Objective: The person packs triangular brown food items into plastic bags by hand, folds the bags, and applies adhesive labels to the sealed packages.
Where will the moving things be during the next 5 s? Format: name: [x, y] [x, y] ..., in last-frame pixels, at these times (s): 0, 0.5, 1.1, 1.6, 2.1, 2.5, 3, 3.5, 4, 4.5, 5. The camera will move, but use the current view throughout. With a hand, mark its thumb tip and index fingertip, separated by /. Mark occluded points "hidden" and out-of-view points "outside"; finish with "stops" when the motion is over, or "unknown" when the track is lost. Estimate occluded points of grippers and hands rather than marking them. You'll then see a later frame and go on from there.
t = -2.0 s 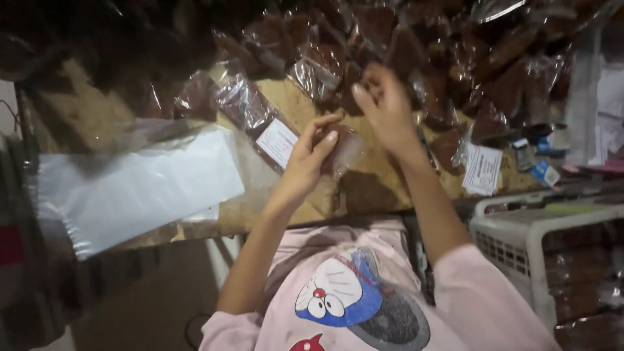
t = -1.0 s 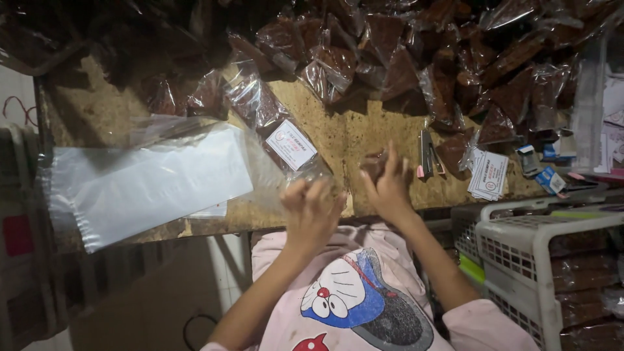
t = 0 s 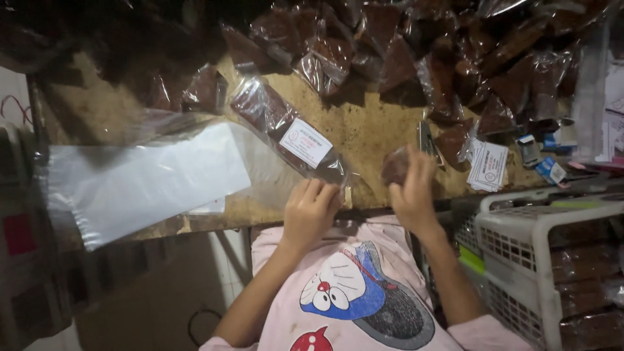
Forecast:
labeled plastic bag of brown triangles: [291, 135] [298, 136] [299, 133] [313, 156] [299, 166] [312, 173] [343, 198] [341, 192] [374, 182] [388, 183] [393, 193]
wrapped brown triangle: [396, 167] [361, 184] [356, 165] [356, 187] hidden hidden hidden hidden hidden hidden hidden
left hand: [338, 190]/[337, 190] [343, 190]/[341, 189] [355, 184]/[351, 184] [396, 218]/[390, 213] [340, 182]/[333, 155] [388, 241]/[385, 200] [371, 215]/[377, 183] [373, 201]/[362, 191] [386, 187]/[360, 190] [387, 173]/[387, 176] [402, 177]/[386, 187]
right hand: [393, 184]/[403, 144] [367, 176]/[361, 172] [358, 176]/[364, 158] [377, 189]/[364, 183] [341, 203]/[342, 193] [388, 161]/[376, 172] [416, 217]/[481, 131] [411, 173]/[412, 196] [411, 230]/[472, 122] [419, 170]/[423, 170] [408, 189]/[401, 181]

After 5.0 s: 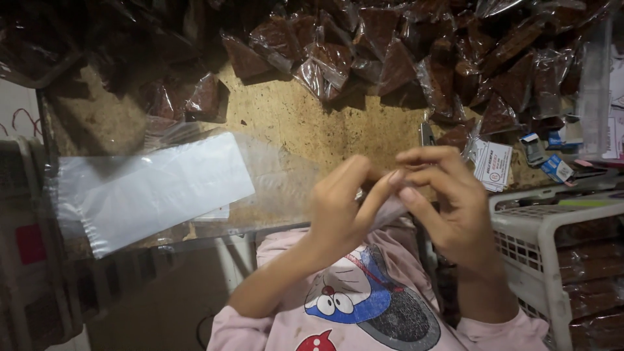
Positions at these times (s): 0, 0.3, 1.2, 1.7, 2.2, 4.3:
labeled plastic bag of brown triangles: [388, 195] [389, 183] [400, 191] [406, 190] [346, 160] hidden
stapler with pink tip: [427, 137] [427, 137] [493, 172] [500, 175] [486, 123] [424, 138]
clear plastic bag: [275, 180] [275, 180] [275, 180] [275, 180] [275, 180] [292, 173]
left hand: [397, 179]/[382, 189] [410, 202]/[402, 172] [403, 194]/[407, 180] [435, 220]/[441, 192] [362, 182]/[367, 130] [293, 186]/[294, 184]
right hand: [404, 190]/[396, 182] [404, 155]/[388, 168] [542, 157]/[479, 159] [522, 180]/[459, 175] [464, 112]/[455, 116] outside

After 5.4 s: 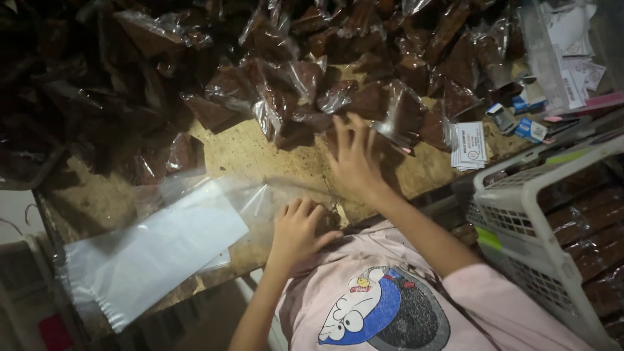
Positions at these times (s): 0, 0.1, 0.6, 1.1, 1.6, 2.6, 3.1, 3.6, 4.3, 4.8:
clear plastic bag: [268, 205] [268, 200] [260, 200] [268, 200] [258, 201] [254, 198] [265, 196] [261, 198] [260, 191] [252, 187]
wrapped brown triangle: [336, 132] [335, 144] [424, 115] [371, 74] hidden hidden hidden hidden hidden hidden
wrapped brown triangle: [337, 98] [337, 98] [337, 98] [337, 98] [340, 95] [331, 170] [323, 192] [301, 197] [287, 190] [283, 187]
wrapped brown triangle: [371, 100] [371, 100] [371, 100] [371, 100] [371, 100] [371, 100] [371, 100] [371, 100] [324, 144] [338, 202]
left hand: [342, 234]/[322, 216] [331, 219]/[321, 209] [315, 214]/[304, 207] [301, 201]/[296, 204] [305, 206]/[295, 205] [297, 220]/[288, 212] [301, 213]/[299, 211] [316, 208]/[312, 202] [320, 186]/[325, 164] [308, 190]/[287, 166]
right hand: [332, 156]/[336, 119] [335, 159]/[342, 129] [396, 112]/[409, 115] [350, 88]/[353, 83] [327, 115]/[330, 78] [322, 185]/[339, 140] [327, 192]/[322, 180] [315, 198]/[315, 201] [313, 158]/[323, 136] [350, 221]/[335, 192]

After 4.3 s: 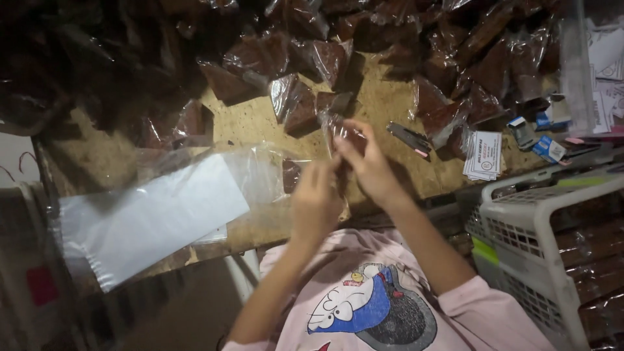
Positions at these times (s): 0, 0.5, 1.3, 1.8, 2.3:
wrapped brown triangle: [344, 135] [347, 196] [329, 217] [337, 198] [330, 198]
left hand: [331, 177]/[340, 156] [318, 180]/[300, 152] [310, 199]/[304, 162] [356, 226]/[328, 173] [307, 209]/[308, 173]
right hand: [330, 148]/[342, 127] [355, 216]/[344, 186] [345, 239]/[319, 206] [334, 206]/[343, 171] [344, 200]/[325, 172]

